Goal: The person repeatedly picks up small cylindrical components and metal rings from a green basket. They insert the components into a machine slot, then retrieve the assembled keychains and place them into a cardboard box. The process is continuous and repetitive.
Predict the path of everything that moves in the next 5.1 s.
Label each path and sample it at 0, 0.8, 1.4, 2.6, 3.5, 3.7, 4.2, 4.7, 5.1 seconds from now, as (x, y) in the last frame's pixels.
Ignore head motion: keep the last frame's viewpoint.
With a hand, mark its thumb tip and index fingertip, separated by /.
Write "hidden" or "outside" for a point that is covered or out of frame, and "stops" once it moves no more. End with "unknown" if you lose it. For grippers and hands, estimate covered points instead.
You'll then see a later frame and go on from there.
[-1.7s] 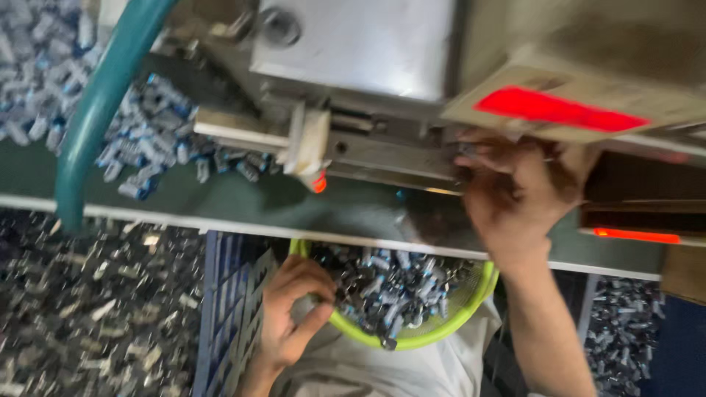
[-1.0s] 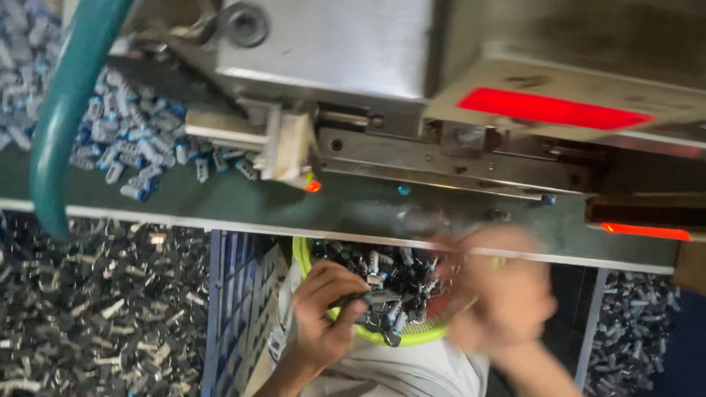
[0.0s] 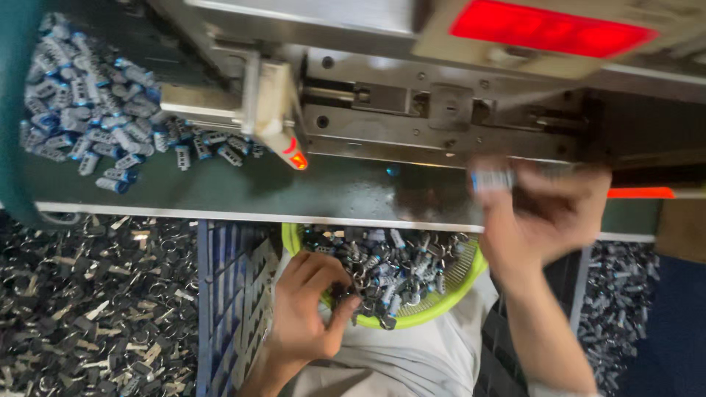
bunch of black-headed keys on rings: (340, 293) (384, 283) (356, 280) (324, 278) (360, 285) (358, 289) (370, 297) (355, 281) (343, 269)
grey lock cylinder with blue cap: (492, 179) (450, 109) (450, 109) hidden hidden hidden hidden hidden hidden
grey lock cylinder with blue cap: hidden (409, 277) (447, 258) (431, 257) (461, 101) (461, 101) hidden hidden hidden
grey lock cylinder with blue cap: hidden hidden hidden hidden (384, 278) (386, 279) (387, 277) (504, 157) (464, 98)
left hand: (356, 301)/(345, 282) (389, 280)/(386, 270) (373, 279)/(367, 270) (330, 278)/(335, 264) (370, 285)/(364, 269) (358, 282)/(361, 269) (366, 292)/(363, 283) (365, 286)/(363, 264) (354, 272)/(359, 258)
right hand: (480, 174)/(516, 174) (417, 278)/(419, 265) (445, 262)/(455, 246) (434, 245)/(438, 243) (379, 281)/(376, 259) (391, 282)/(403, 255) (386, 281)/(403, 274) (487, 151)/(527, 149) (477, 95)/(487, 104)

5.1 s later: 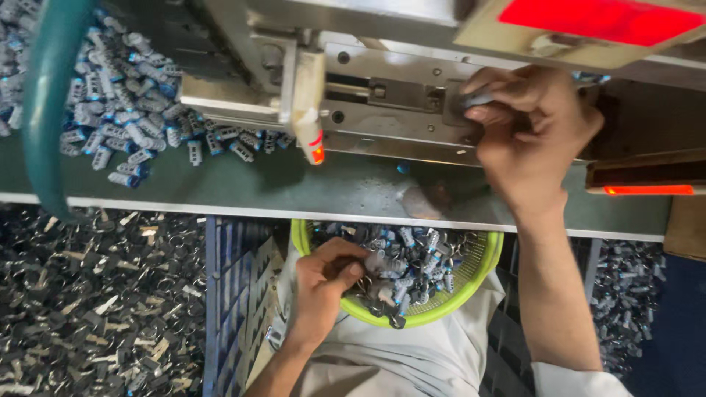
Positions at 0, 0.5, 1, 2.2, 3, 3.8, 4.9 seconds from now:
bunch of black-headed keys on rings: (351, 270) (363, 275) (367, 281) (347, 269) (354, 279) (359, 271) (371, 292)
grey lock cylinder with blue cap: hidden hidden (409, 277) (471, 108) (471, 108) hidden hidden
grey lock cylinder with blue cap: hidden hidden hidden hidden (390, 266) (471, 103) hidden
left hand: (363, 273)/(367, 260) (383, 269)/(377, 264) (386, 278)/(385, 267) (365, 267)/(361, 259) (367, 274)/(369, 263) (355, 266)/(352, 252) (394, 287)/(385, 279)
right hand: (492, 98)/(502, 107) (429, 266)/(422, 238) (418, 267)/(435, 270) (435, 250)/(425, 231) (409, 261)/(408, 261) (479, 147)/(478, 142) (410, 290)/(420, 292)

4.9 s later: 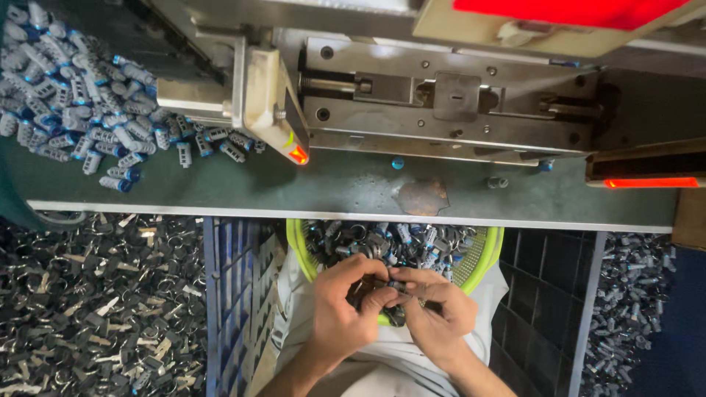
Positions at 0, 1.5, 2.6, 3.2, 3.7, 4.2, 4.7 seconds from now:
grey lock cylinder with blue cap: (397, 287) (472, 94) hidden hidden hidden hidden hidden
grey lock cylinder with blue cap: hidden (390, 266) (488, 83) (465, 93) (465, 93) hidden hidden
grey lock cylinder with blue cap: hidden hidden hidden hidden (393, 271) (408, 267) (476, 77)
left hand: (390, 286)/(381, 278) (374, 278)/(372, 267) (387, 303)/(375, 311) (364, 294)/(374, 289) (384, 289)/(377, 259) (385, 289)/(377, 275) (392, 302)/(385, 275)
right hand: (408, 288)/(418, 289) (400, 269)/(401, 253) (500, 91)/(527, 95) (421, 238)/(421, 225) (415, 268)/(408, 262) (417, 260)/(438, 259) (490, 79)/(495, 77)

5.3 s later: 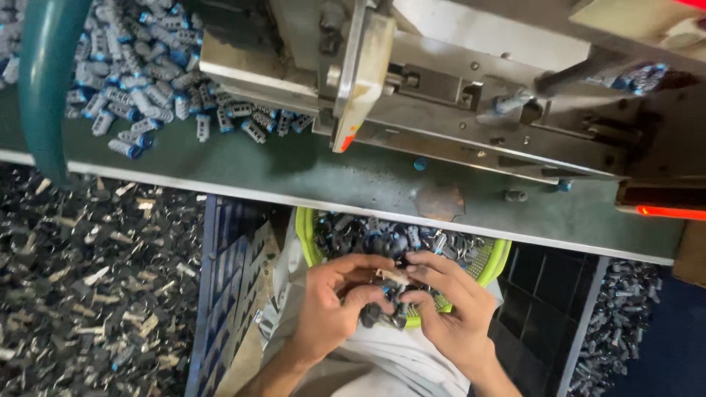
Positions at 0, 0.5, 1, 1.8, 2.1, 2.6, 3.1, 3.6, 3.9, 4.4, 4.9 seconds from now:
bunch of black-headed keys on rings: (377, 296) (379, 296) (376, 285) (370, 288) (360, 284) (360, 282) (375, 273) (364, 296) (376, 291) (372, 285) (385, 277)
grey lock cylinder with blue cap: hidden hidden (404, 291) (515, 185) (498, 101) (496, 109) (496, 109) hidden hidden hidden hidden
grey lock cylinder with blue cap: hidden hidden hidden hidden hidden hidden (424, 275) (456, 261) (496, 119) (513, 109) (513, 109)
left hand: (379, 292)/(392, 268) (376, 294)/(382, 273) (377, 295)/(377, 290) (375, 300)/(365, 269) (365, 288)/(365, 266) (359, 291)/(364, 273) (382, 294)/(386, 283) (365, 319)/(370, 302) (372, 310)/(386, 296) (376, 305)/(385, 295) (379, 289)/(403, 284)
right hand: (407, 285)/(413, 267) (411, 289)/(423, 266) (419, 304)/(422, 283) (514, 182)/(561, 189) (515, 96)/(531, 92) (453, 258)/(491, 247) (412, 281)/(435, 274) (444, 276)/(470, 246) (524, 126)/(529, 122) (471, 252)/(484, 224) (418, 287)/(441, 271)

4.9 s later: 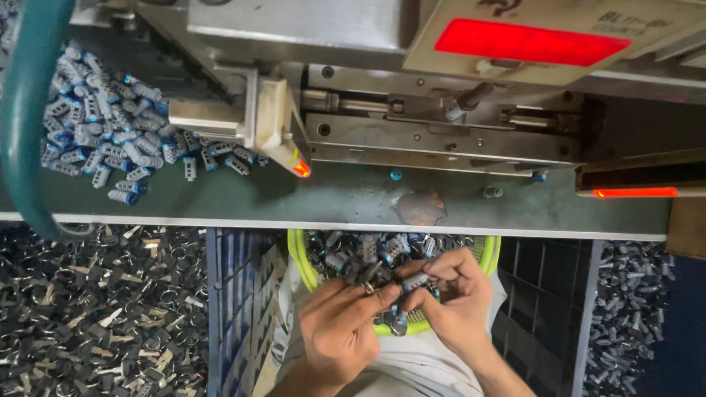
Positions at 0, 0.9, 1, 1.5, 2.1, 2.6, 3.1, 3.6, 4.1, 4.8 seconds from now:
bunch of black-headed keys on rings: (373, 285) (358, 303) (360, 300) (364, 296) (364, 288) (360, 296) (349, 290) (359, 294) (356, 291) (365, 294)
grey lock cylinder with blue cap: (415, 282) (456, 110) (447, 112) (443, 117) hidden hidden hidden hidden hidden hidden
grey lock cylinder with blue cap: hidden hidden hidden (399, 285) (423, 267) (462, 104) (462, 109) (462, 109) hidden hidden
grey lock cylinder with blue cap: hidden hidden hidden hidden hidden hidden hidden (406, 284) (406, 290) (471, 97)
left hand: (369, 298)/(389, 290) (383, 306)/(358, 302) (380, 300)/(360, 283) (381, 292)/(380, 279) (355, 298)/(363, 278) (358, 320)/(345, 316) (370, 290)/(367, 274) (380, 284)/(377, 271) (386, 290)/(378, 282) (369, 288)/(375, 289)
right hand: (413, 291)/(433, 272) (472, 97)/(468, 101) (473, 104)/(466, 100) (412, 286)/(412, 267) (425, 268)/(440, 258) (475, 94)/(486, 101) (412, 282)/(414, 266) (412, 288)/(431, 279) (409, 288)/(423, 288) (503, 103)/(510, 106)

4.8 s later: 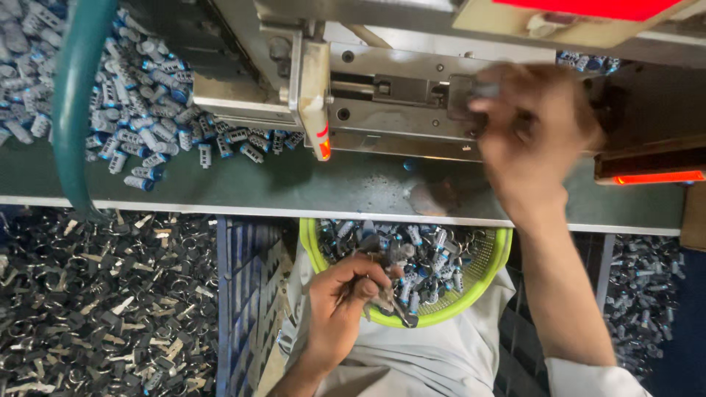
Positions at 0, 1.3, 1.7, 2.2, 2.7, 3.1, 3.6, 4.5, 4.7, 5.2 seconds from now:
bunch of black-headed keys on rings: (375, 287) (364, 297) (370, 277) (362, 296) (363, 301) (371, 291) (366, 303) (365, 300) (364, 300) (318, 301)
grey lock cylinder with blue cap: (483, 90) (475, 104) hidden hidden hidden hidden hidden hidden hidden hidden
grey lock cylinder with blue cap: hidden (452, 248) (477, 82) (467, 101) (472, 105) (472, 105) hidden hidden hidden hidden
grey lock cylinder with blue cap: hidden hidden hidden hidden (394, 291) (453, 239) (482, 84) (468, 108) (468, 108) hidden
grey lock cylinder with blue cap: hidden hidden hidden hidden hidden hidden hidden (405, 286) (402, 286) (490, 213)
left hand: (378, 281)/(385, 282) (385, 299)/(386, 289) (377, 353)/(390, 303) (373, 324)/(361, 320) (386, 302)/(379, 277) (384, 292)/(389, 273) (390, 309)/(371, 288) (387, 307)/(379, 289) (392, 295)/(387, 287) (272, 278)/(294, 287)
right hand: (518, 94)/(526, 96) (446, 247)/(457, 243) (500, 86)/(514, 74) (481, 85)/(489, 93) (417, 281)/(406, 271) (444, 245)/(468, 235) (498, 84)/(509, 78) (411, 279)/(415, 267) (406, 294)/(427, 279) (484, 200)/(514, 196)

